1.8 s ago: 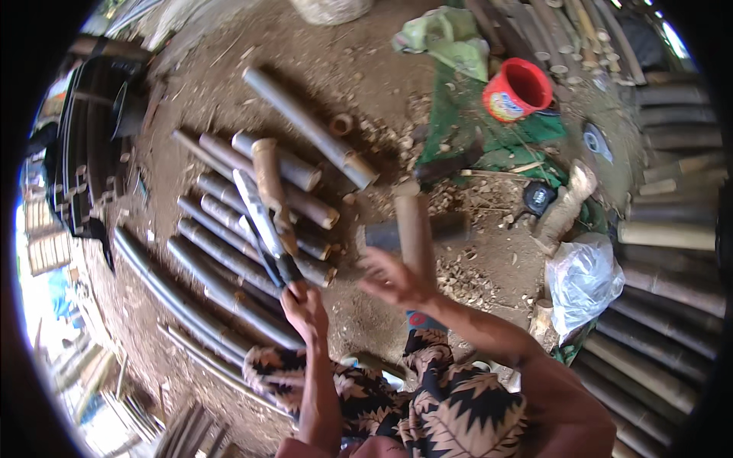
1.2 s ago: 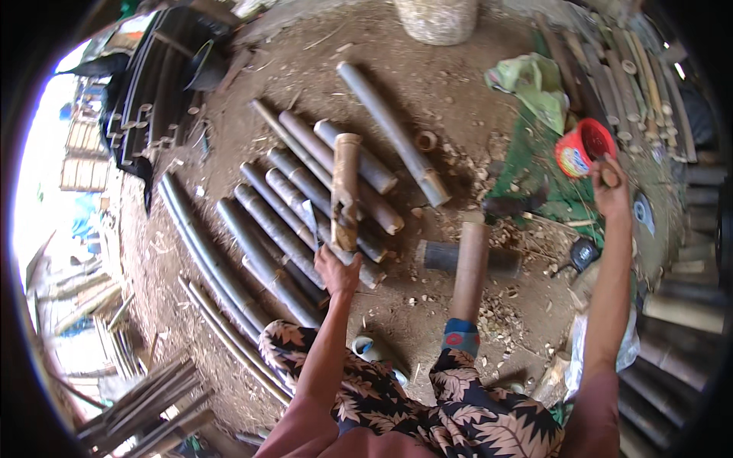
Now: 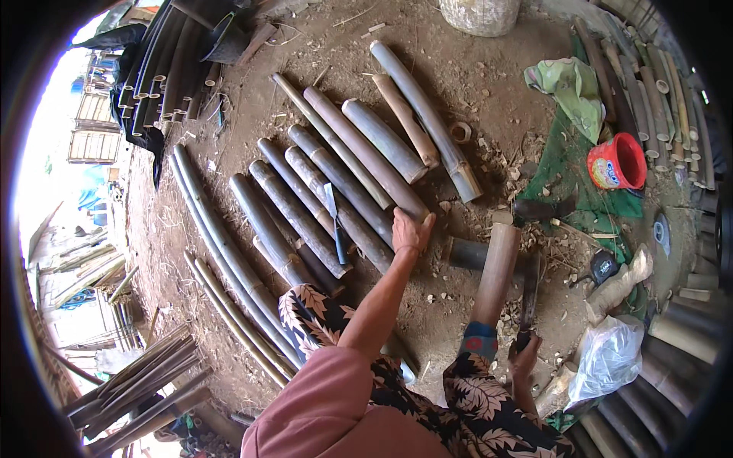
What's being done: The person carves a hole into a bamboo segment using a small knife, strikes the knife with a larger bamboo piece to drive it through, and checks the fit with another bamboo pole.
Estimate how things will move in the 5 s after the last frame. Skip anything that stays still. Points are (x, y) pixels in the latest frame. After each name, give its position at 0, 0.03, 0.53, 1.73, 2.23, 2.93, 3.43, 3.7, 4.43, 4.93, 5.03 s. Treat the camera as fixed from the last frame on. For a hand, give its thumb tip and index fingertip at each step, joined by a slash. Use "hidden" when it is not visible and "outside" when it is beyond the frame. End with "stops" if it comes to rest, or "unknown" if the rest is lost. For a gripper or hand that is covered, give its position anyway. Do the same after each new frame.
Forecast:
long machete with an orange-brown handle: (529, 305) (530, 302) (530, 308) (526, 298) (589, 308) (590, 306) (560, 305) (604, 307) (570, 257) (527, 208) (500, 199)
long pinkish-brown bamboo pole: (366, 151) (365, 148) (402, 223) (344, 285) (448, 323) (472, 296) (474, 295) (366, 194) (368, 151) stops
thick frayed wooden club: (555, 390) (555, 390) (555, 390) (555, 390) (555, 390) (555, 390) (555, 390) (555, 390) (555, 390) (539, 405) (550, 390)
left hand: (431, 215)/(402, 209) (430, 211)/(401, 208) (407, 284)/(424, 282) (403, 319)/(367, 241) (434, 409)/(417, 303) (451, 382)/(434, 263) (470, 351)/(437, 241) (450, 223)/(415, 195) (493, 219)/(493, 219) (502, 228)/(498, 231) (468, 219)/(463, 218)
right hand: (516, 342)/(531, 330) (516, 341)/(530, 328) (462, 288)/(438, 291) (508, 332)/(530, 315) (569, 334)/(570, 330) (584, 323)/(586, 311) (577, 314)/(584, 313) (608, 321)/(612, 302) (639, 215)/(643, 202) (538, 363)/(561, 366) (531, 393)/(550, 395)

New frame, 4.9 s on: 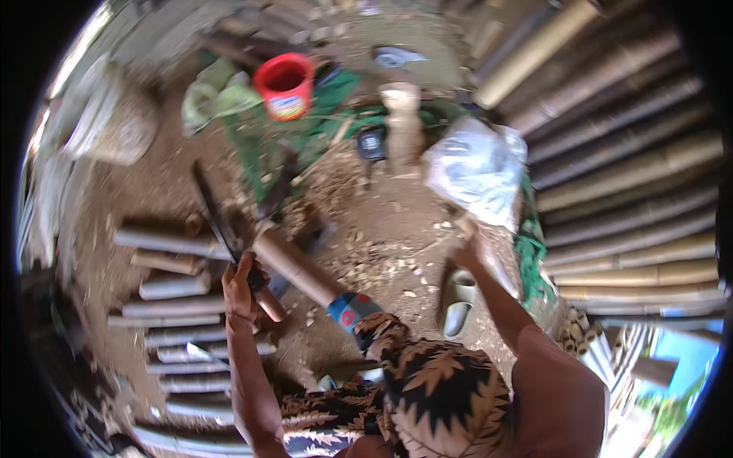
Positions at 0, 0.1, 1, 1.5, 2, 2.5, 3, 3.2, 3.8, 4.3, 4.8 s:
long machete with an orange-brown handle: (226, 232) (223, 244) (257, 274) (257, 278) (260, 277) (263, 274) (261, 283) (266, 279) (272, 283) (238, 299) (290, 308)
thick frayed wooden club: (491, 261) (492, 237) (345, 140) (310, 169) (246, 165) (248, 172) (283, 240) (243, 156) (297, 240) (317, 171) (307, 183)
left hand: (248, 252)/(253, 254) (235, 272)/(237, 273) (248, 287)/(236, 308) (248, 292)/(236, 314) (254, 291)/(243, 313) (256, 290)/(244, 312) (256, 290)/(245, 312) (259, 291)/(252, 310) (266, 301)/(259, 310) (243, 298)/(240, 308) (280, 330)/(271, 327)
right hand: (448, 245)/(466, 222) (484, 257)/(498, 238) (382, 222)/(368, 179) (342, 224)/(330, 174) (275, 191)/(271, 139) (288, 200)/(279, 160) (330, 238)/(301, 204) (259, 158)/(265, 111) (340, 246)/(312, 205) (348, 209)/(344, 163) (355, 228)/(336, 166)

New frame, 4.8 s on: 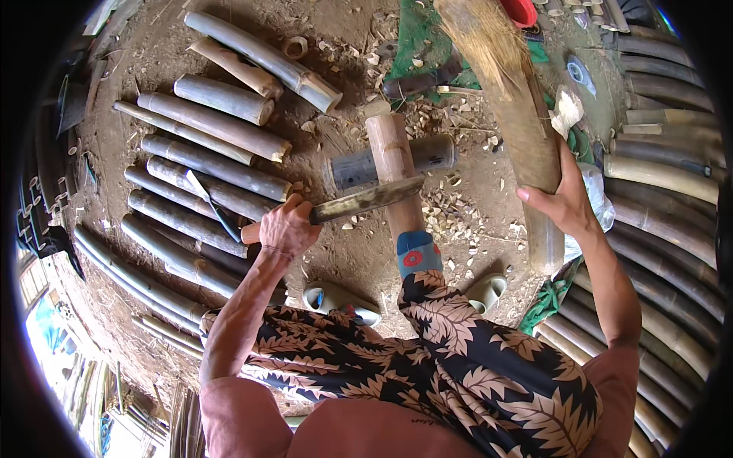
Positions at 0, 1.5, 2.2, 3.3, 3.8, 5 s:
long machete with an orange-brown handle: (344, 205) (341, 198) (339, 194) (328, 189) (340, 184) (338, 149)
thick frayed wooden club: (521, 114) (459, 200) (461, 182) (464, 176) (445, 266) (528, 109)
left hand: (316, 221)/(308, 212) (314, 212)/(303, 205) (315, 206)/(302, 200) (309, 204)/(299, 198) (316, 198)/(304, 188) (308, 160)/(285, 163)
right hand: (522, 191)/(538, 123) (473, 201)/(461, 191) (480, 200)/(471, 171) (483, 200)/(476, 168) (476, 220)/(472, 216) (526, 184)/(540, 111)

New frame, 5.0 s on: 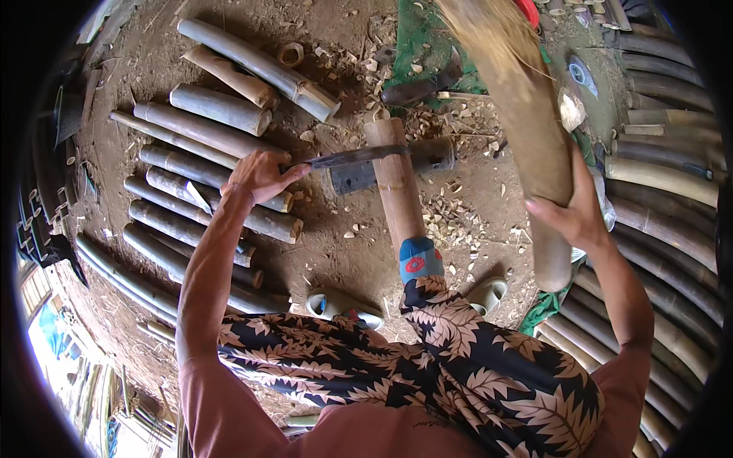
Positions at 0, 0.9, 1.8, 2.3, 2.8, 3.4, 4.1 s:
long machete with an orange-brown handle: (338, 159) (332, 166) (339, 206) (336, 191) (215, 130) (228, 114) (222, 122)
thick frayed wooden club: (533, 126) (441, 169) (459, 122) (435, 228) (475, 209) (443, 245) (443, 245)
short carving knife with a thick dark handle: (423, 88) (423, 88) (423, 88) (423, 88) (423, 88) (437, 86) (566, 30)
left hand: (308, 171)/(285, 174) (315, 175)/(283, 187) (312, 225)/(306, 203) (310, 213)/(303, 200) (227, 135)/(224, 156) (276, 153)/(251, 142) (391, 244)/(390, 240)
right hand: (528, 204)/(545, 125) (468, 211)/(464, 152) (493, 187)/(503, 116) (475, 203)/(451, 186) (481, 257)/(497, 230) (440, 86)/(445, 101) (537, 22)/(537, 25)

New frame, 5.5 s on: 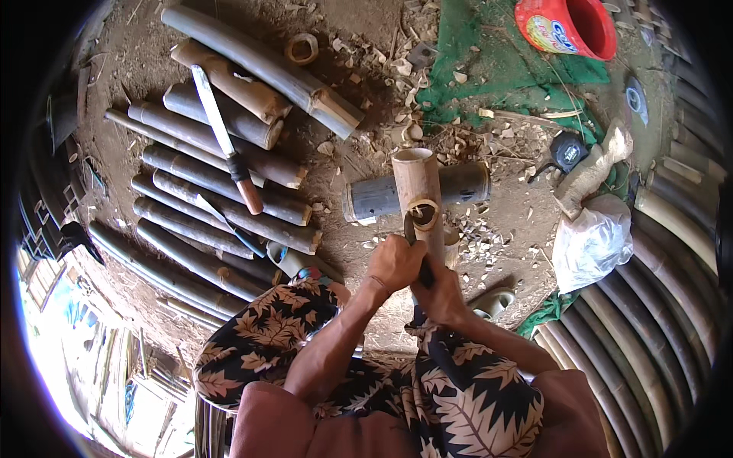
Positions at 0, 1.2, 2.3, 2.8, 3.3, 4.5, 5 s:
short carving knife with a thick dark handle: (419, 256) (491, 220) (461, 190) (389, 268) (383, 257) (384, 275) (435, 279)
left hand: (420, 254)/(415, 256) (440, 222)/(460, 220) (407, 230)/(446, 233) (391, 303)/(377, 284) (365, 280)/(354, 274) (350, 294)/(354, 274) (434, 307)/(427, 286)
right hand: (411, 280)/(417, 257) (473, 254)/(476, 235) (436, 218)/(450, 212) (385, 255)/(390, 270) (395, 236)/(385, 248) (401, 262)/(388, 263) (430, 252)/(424, 263)

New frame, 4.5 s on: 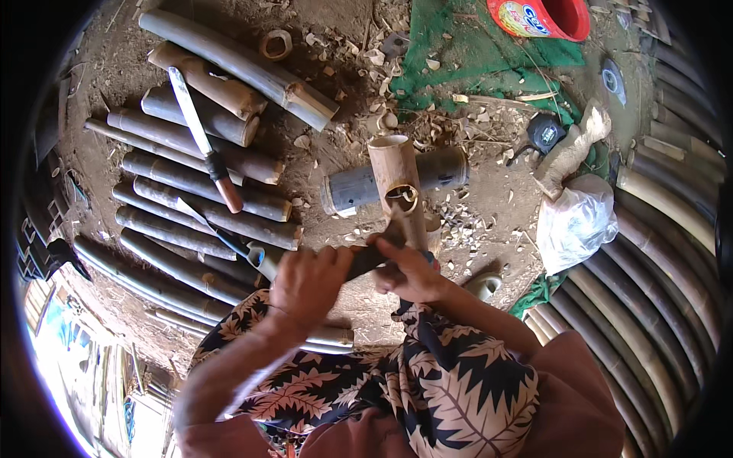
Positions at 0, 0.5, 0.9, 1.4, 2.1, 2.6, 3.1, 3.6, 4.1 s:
short carving knife with a thick dark handle: (365, 258) (418, 259) (358, 251) (401, 256) (374, 236) (446, 229) (442, 173) (449, 172) (452, 231)
left hand: (333, 281)/(335, 260) (420, 288)/(410, 267) (333, 278)/(332, 258) (414, 290)/(397, 276) (359, 264)/(340, 254) (447, 208)/(443, 233) (397, 195)/(408, 203) (390, 199)/(407, 191) (433, 220)/(450, 228)
right hand: (381, 245)/(368, 247) (410, 233)/(406, 244) (385, 239)/(369, 240) (391, 252)/(395, 254) (393, 221)/(374, 227) (442, 244)/(440, 220) (422, 215)/(428, 213) (421, 212)/(428, 205) (451, 243)/(450, 227)

